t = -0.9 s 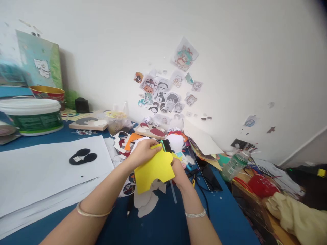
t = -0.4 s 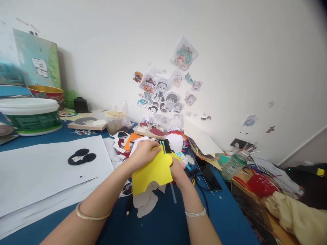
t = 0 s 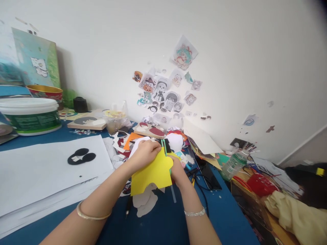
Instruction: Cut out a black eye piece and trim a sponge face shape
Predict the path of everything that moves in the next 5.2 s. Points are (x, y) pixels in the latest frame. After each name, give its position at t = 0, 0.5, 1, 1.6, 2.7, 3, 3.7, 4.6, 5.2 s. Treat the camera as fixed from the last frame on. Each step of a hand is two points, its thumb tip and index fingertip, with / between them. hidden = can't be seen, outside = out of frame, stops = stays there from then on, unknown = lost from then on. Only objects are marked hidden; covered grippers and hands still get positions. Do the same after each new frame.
yellow sponge sheet: (152, 171) (151, 173) (151, 174) (153, 159) (162, 156) (161, 141) (163, 143) (165, 143) (167, 141)
green-handled scissors: (166, 150) (165, 152) (165, 153) (178, 154) (191, 152) (187, 152) (175, 159) (178, 160) (178, 158)
left hand: (160, 146)/(160, 154) (160, 147)/(160, 155) (160, 147)/(159, 155) (154, 138)/(155, 142) (160, 143)/(165, 152) (159, 144)/(157, 142) (164, 143)/(160, 144) (165, 144)/(162, 146) (166, 142)/(164, 149)
right hand: (164, 163)/(159, 163) (162, 163)/(160, 164) (162, 165)/(158, 163) (168, 155)/(169, 153) (182, 152)/(184, 149) (176, 154)/(178, 150) (164, 165)/(164, 155) (167, 164)/(167, 155) (167, 157)/(169, 157)

